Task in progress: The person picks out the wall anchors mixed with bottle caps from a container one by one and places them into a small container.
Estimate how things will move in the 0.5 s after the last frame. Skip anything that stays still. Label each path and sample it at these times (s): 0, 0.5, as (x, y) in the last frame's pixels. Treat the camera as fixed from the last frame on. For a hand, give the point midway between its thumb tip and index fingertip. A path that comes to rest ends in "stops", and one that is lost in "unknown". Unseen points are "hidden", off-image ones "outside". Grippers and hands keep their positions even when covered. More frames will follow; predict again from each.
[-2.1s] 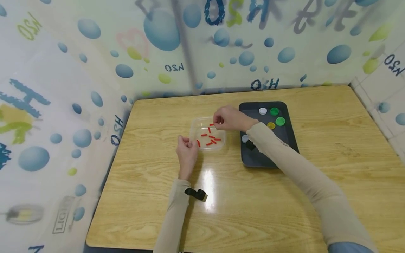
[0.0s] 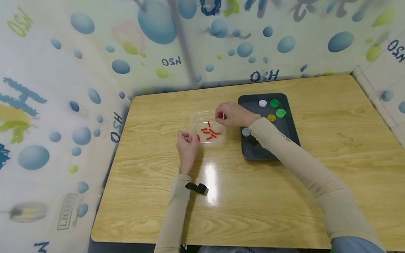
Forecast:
right hand: (214, 121) (226, 118)

